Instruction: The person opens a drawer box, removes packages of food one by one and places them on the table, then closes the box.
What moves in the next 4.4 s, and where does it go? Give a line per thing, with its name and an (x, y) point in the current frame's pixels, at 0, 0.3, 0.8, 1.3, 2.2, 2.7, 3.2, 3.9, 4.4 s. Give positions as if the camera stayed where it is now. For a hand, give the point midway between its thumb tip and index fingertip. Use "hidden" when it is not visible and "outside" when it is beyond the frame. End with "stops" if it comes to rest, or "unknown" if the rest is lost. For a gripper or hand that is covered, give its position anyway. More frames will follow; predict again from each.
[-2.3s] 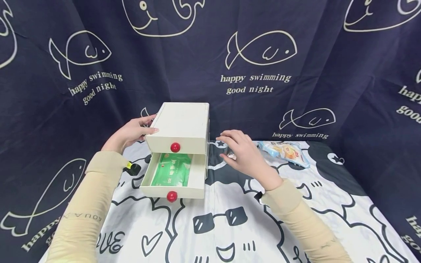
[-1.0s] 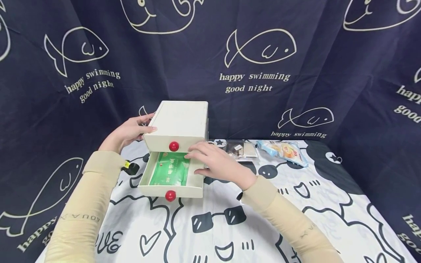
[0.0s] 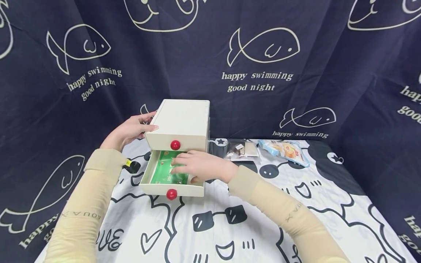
right hand: (185, 179) (184, 178) (183, 180) (181, 180) (178, 182) (175, 182) (173, 182) (173, 180) (170, 177)

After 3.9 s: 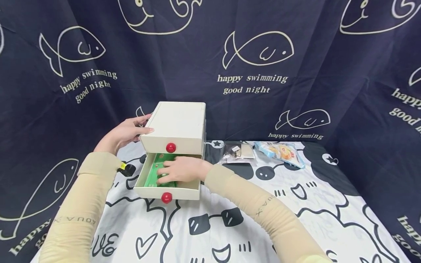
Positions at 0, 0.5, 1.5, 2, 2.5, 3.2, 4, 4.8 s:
green food packet: (162, 171) (161, 170) (156, 172) (155, 171) (154, 172) (151, 178) (149, 182) (156, 177)
right hand: (168, 183) (165, 180) (166, 171) (166, 169) (165, 170) (164, 176) (161, 178) (169, 175)

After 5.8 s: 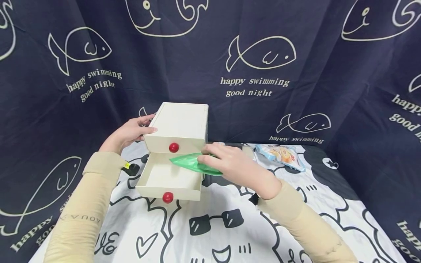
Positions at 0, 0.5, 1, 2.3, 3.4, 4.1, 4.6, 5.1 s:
green food packet: (196, 164) (214, 160) (229, 159) (236, 164) (243, 171) (242, 175) (242, 177) (241, 179)
right hand: (208, 162) (225, 159) (243, 159) (243, 162) (237, 169) (233, 172) (234, 176) (233, 180)

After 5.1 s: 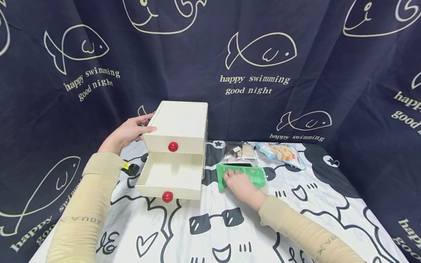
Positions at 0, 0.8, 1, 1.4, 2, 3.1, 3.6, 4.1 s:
right hand: (233, 179) (231, 186) (230, 187) (227, 187) (220, 178) (202, 171) (186, 177) (175, 189)

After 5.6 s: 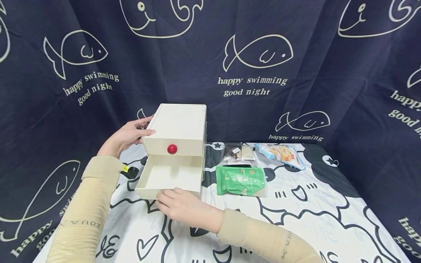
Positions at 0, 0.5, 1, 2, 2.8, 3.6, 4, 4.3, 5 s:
white middle drawer with red knob: (170, 181) (172, 179) (172, 175) (174, 165) (175, 161) stops
right hand: (165, 203) (169, 199) (169, 194) (174, 175) (176, 167) (176, 168) (173, 179) (175, 183) (178, 182)

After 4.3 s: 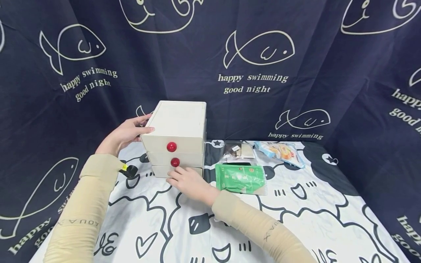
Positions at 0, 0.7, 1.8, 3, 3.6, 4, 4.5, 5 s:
white bottom drawer with red knob: (177, 172) (177, 172) (177, 172) (176, 172) (176, 172) (174, 178) (172, 182) (172, 187)
right hand: (175, 181) (178, 180) (177, 180) (176, 178) (174, 180) (174, 188) (172, 195) (170, 205)

